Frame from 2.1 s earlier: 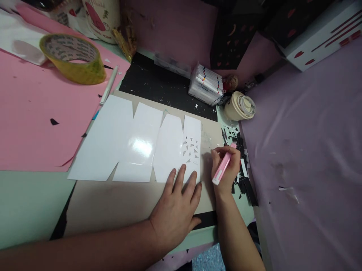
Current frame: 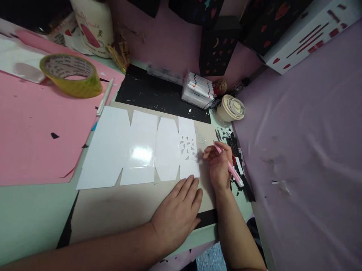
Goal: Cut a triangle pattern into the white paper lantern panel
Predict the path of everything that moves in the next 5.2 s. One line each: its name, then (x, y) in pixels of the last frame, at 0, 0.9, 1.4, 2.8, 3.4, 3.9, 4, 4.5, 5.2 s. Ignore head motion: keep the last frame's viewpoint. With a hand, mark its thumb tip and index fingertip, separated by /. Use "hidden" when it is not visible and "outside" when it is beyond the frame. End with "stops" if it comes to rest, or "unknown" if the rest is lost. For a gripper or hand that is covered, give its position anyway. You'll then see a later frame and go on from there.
pink craft knife: (228, 164) (224, 162) (219, 166) stops
left hand: (203, 217)/(202, 189) (204, 219)/(196, 183) stops
right hand: (223, 150)/(216, 145) (205, 159)/(206, 158) (202, 162)/(207, 166) stops

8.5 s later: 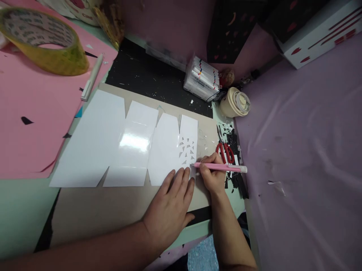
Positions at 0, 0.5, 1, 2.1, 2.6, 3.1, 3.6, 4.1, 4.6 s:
pink craft knife: (219, 167) (217, 167) (219, 165) (220, 176) (219, 178) (217, 184) (219, 185) (220, 185) (219, 181)
right hand: (201, 162)/(207, 167) (199, 163)/(204, 166) (200, 161)/(206, 166) (200, 164)/(200, 166) (199, 165)/(199, 166) (196, 168)/(197, 169) (198, 169)/(199, 171) (198, 170)/(202, 174) (198, 167)/(200, 169)

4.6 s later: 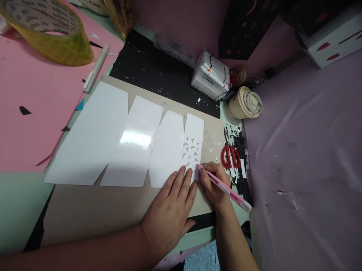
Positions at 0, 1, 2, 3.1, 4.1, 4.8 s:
right hand: (202, 170)/(204, 173) (202, 173)/(204, 178) (203, 173)/(202, 172) (200, 174)/(200, 173) (205, 173)/(210, 178) (202, 172)/(202, 172)

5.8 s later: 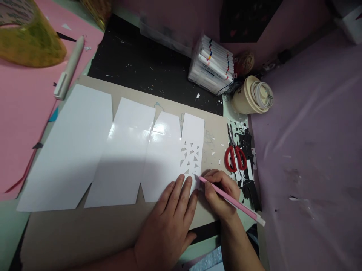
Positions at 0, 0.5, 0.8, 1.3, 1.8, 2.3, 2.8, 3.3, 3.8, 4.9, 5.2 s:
pink craft knife: (231, 199) (230, 197) (230, 203) (220, 201) (245, 196) (237, 206) (224, 193) outside (231, 213) outside outside
white paper lantern panel: (122, 152) (122, 152) (122, 152) (122, 152) (122, 152) (122, 152) (136, 153) (123, 174) (170, 164) (168, 167) (168, 167)
left hand: (199, 232)/(197, 190) (200, 232)/(197, 190) (200, 231)/(197, 190) (199, 232)/(197, 190) (200, 234)/(202, 197) (189, 237)/(194, 221) (131, 215)/(124, 198) (118, 231)/(76, 234) (104, 255)/(65, 261) (113, 260)/(108, 242) outside/(93, 261)
right hand: (206, 182)/(208, 187) (209, 180)/(207, 173) (207, 174)/(206, 166) (203, 173)/(200, 165) (233, 168)/(234, 156) (229, 177)/(223, 164) (209, 175)/(215, 162) (220, 225)/(225, 195) (223, 192)/(225, 183) (135, 258)/(132, 253) (143, 268)/outside

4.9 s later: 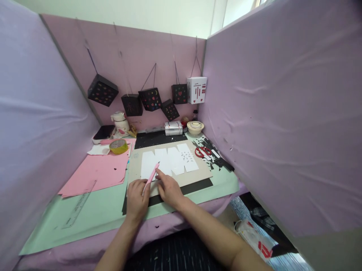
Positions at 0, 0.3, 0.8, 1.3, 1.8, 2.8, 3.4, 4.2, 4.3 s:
pink craft knife: (151, 178) (148, 174) (146, 178) (165, 157) (155, 149) hidden (108, 166) stops
white pen: (130, 151) (130, 151) (130, 151) (130, 151) (130, 151) hidden (192, 158) (198, 140) (197, 138)
left hand: (153, 185)/(150, 177) (145, 186)/(147, 184) (138, 186)/(146, 189) (166, 160)/(170, 173) (157, 153)/(158, 165) unknown
right hand: (160, 185)/(155, 169) (162, 183)/(158, 174) (167, 176)/(163, 172) (187, 155)/(186, 150) (170, 158)/(170, 147) (171, 159)/(168, 158) (182, 153)/(181, 152) (187, 138)/(188, 139) (187, 136)/(189, 137)

